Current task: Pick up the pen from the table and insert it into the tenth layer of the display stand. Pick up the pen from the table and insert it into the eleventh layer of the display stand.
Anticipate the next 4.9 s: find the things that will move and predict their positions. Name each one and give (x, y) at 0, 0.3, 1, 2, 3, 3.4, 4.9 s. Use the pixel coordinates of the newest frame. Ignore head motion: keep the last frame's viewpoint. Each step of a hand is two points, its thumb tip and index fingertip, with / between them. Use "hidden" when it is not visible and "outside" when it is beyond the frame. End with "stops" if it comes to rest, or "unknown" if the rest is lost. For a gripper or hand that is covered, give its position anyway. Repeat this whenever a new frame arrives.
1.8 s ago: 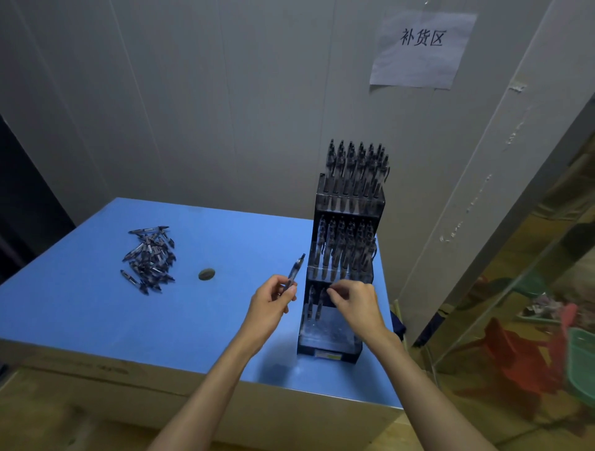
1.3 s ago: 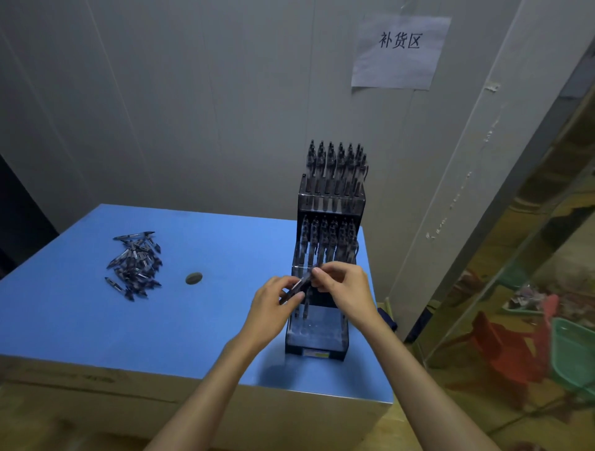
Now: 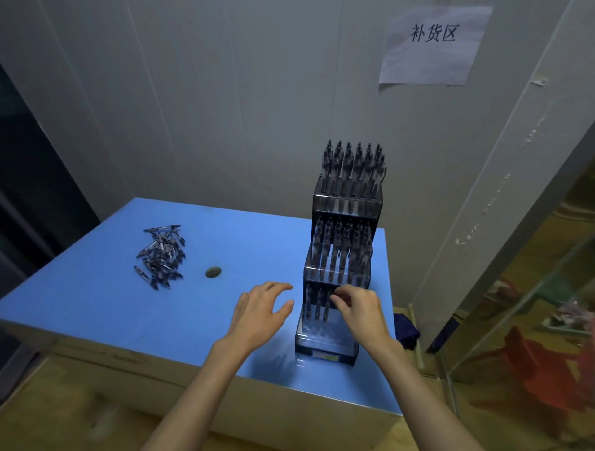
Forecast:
black gel pen: (327, 305) (321, 307) (304, 312) hidden hidden hidden hidden
left hand: (290, 297)/(289, 284) (285, 295)/(281, 279) (147, 314)/(145, 290) (101, 282)/(113, 268) (140, 280)/(152, 261) (141, 280)/(154, 264) (144, 279)/(158, 262)
right hand: (333, 296)/(335, 293) (311, 289)/(312, 278) (188, 305)/(193, 289) (148, 268)/(156, 261) (170, 279)/(174, 274) (172, 281)/(174, 277) (172, 292)/(173, 289)

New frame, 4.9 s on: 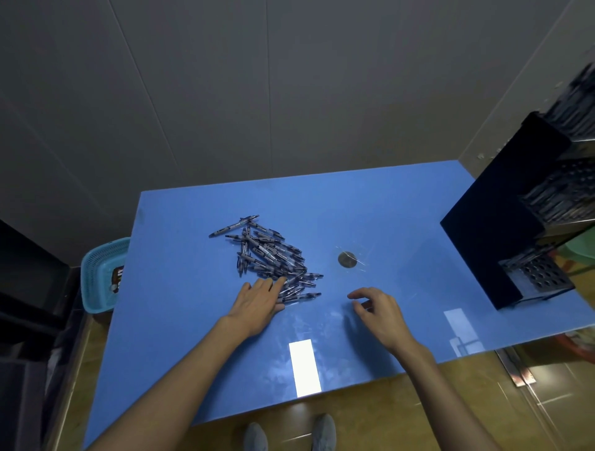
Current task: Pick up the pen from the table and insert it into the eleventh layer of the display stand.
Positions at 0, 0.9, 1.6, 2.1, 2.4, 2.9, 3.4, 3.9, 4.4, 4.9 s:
bunch of black pens: (290, 294) (293, 317) (232, 265) (221, 264) (214, 271) (200, 258) (196, 265) (231, 237) (348, 241) (491, 292)
left hand: (285, 300)/(283, 272) (280, 313)/(279, 297) (240, 275)/(229, 285) (239, 267)/(228, 276) (227, 256)/(228, 269) (234, 261)/(205, 269) (227, 270)/(209, 280) (248, 255)/(240, 259) (356, 256)/(351, 262) (501, 313)/(494, 319)
right hand: (356, 303)/(349, 298) (349, 299)/(341, 296) (318, 292)/(310, 289) (314, 295)/(307, 291) (309, 294)/(302, 291) (297, 291)/(290, 287) (296, 290)/(288, 285) (326, 276)/(319, 271) (438, 300)/(429, 293) outside

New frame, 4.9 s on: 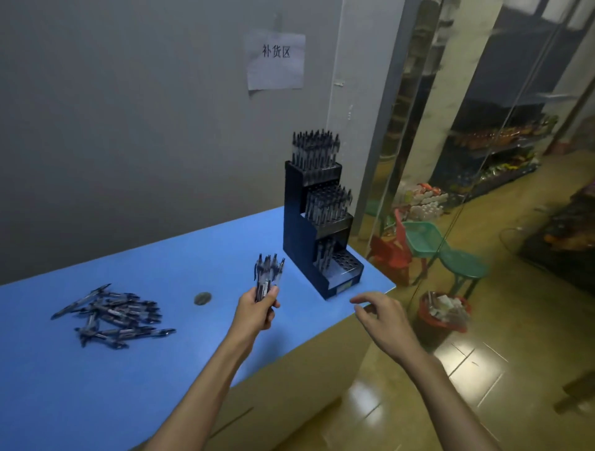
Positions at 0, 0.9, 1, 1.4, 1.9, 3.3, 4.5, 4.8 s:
bunch of black pens: (267, 277) (323, 251) (324, 251) (328, 247) (322, 246) (323, 243) (317, 246) (317, 247)
black gel pen: hidden hidden hidden (347, 247) (350, 229) (347, 245) (339, 248) (339, 248)
left hand: (275, 289)/(277, 297) (331, 257)/(335, 265) (331, 256)/(334, 261) (341, 252)/(340, 258) (330, 246)/(332, 253) (333, 244)/(335, 248) (322, 250)/(326, 249) (328, 249)/(327, 249)
right hand: (356, 308)/(350, 303) (375, 259)/(369, 258) (369, 250)/(363, 250) (353, 234)/(353, 242) (358, 215)/(357, 219) (342, 232)/(339, 234) (347, 237)/(344, 237) (346, 240)/(346, 242)

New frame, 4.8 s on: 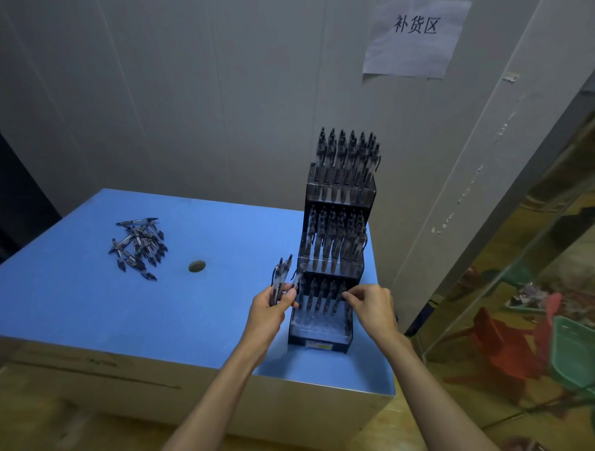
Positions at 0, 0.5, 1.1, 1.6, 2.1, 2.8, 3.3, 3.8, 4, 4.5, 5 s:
bunch of black pens: (280, 280) (302, 282) (287, 275) (280, 274) (280, 277) (284, 289) hidden hidden hidden hidden hidden
black gel pen: hidden (324, 284) (353, 281) (350, 293) (347, 300) hidden hidden hidden hidden hidden hidden
black gel pen: hidden hidden hidden hidden hidden (298, 283) (310, 281) (300, 289) (298, 296) (299, 305) hidden
black gel pen: hidden hidden hidden hidden hidden hidden (257, 285) (246, 286) (246, 286) (269, 291) (298, 296)
left hand: (291, 290)/(294, 289) (321, 297)/(317, 285) (294, 277)/(304, 282) (283, 278)/(292, 283) (279, 282)/(291, 286) (293, 291)/(298, 286) (264, 288)/(264, 298) (254, 289)/(254, 299) (253, 290)/(254, 299) (270, 298)/(274, 298) (295, 305)/(298, 295)
right hand: (344, 292)/(346, 295) (335, 272)/(336, 278) (366, 263)/(364, 261) (359, 280)/(359, 275) (353, 291)/(356, 300) (305, 275)/(303, 278) (325, 270)/(323, 269) (307, 279)/(309, 276) (305, 285)/(307, 281) (309, 291)/(308, 292) (316, 284)/(314, 287)

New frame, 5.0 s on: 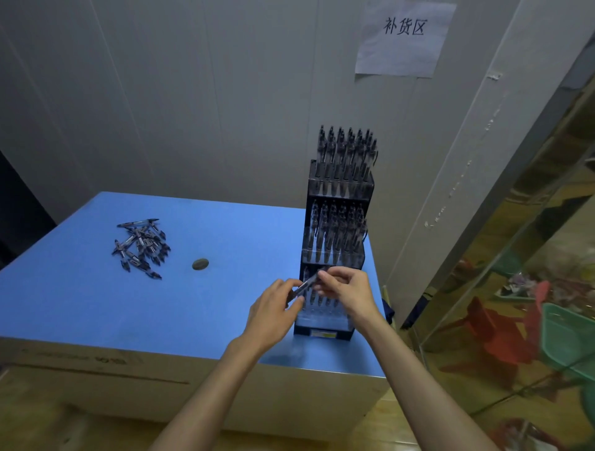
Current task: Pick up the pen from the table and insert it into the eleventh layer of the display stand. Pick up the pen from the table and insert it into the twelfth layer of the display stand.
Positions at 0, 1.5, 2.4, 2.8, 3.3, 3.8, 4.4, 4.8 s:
left hand: (302, 294)/(304, 286) (288, 283)/(284, 270) (87, 312)/(92, 291) (26, 308)/(36, 290) (52, 249)/(68, 236) (104, 252)/(120, 240) (118, 259)/(123, 256) (129, 267)/(135, 258)
right hand: (320, 274)/(319, 277) (311, 283)/(309, 279) (138, 301)/(142, 288) (97, 300)/(105, 288) (115, 253)/(119, 246) (146, 252)/(151, 247) (154, 267)/(157, 262) (161, 273)/(163, 268)

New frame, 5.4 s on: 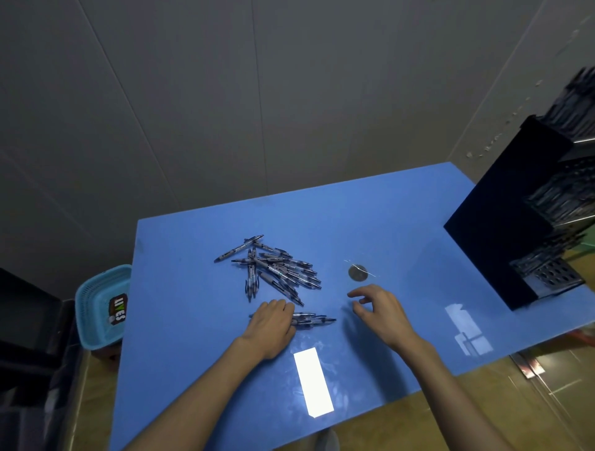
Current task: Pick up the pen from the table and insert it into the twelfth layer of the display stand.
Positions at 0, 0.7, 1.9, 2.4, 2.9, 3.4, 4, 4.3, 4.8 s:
bunch of black pens: (306, 320) (258, 293) (276, 306) (276, 309) (276, 306) (231, 270) (200, 286) (199, 286) (227, 252)
left hand: (291, 320)/(287, 317) (230, 286)/(259, 269) (260, 302)/(261, 299) (267, 314)/(257, 301) (268, 312)/(266, 309) (247, 266)/(250, 288) (216, 279)/(209, 296) (214, 276)/(207, 294) (240, 265)/(231, 272)
right hand: (356, 305)/(349, 298) (360, 304)/(352, 298) (361, 312)/(352, 308) (354, 310)/(346, 306) (348, 315)/(339, 311) (320, 309)/(311, 305) (300, 300)/(291, 296) (305, 305)/(295, 301) (326, 293)/(315, 288)

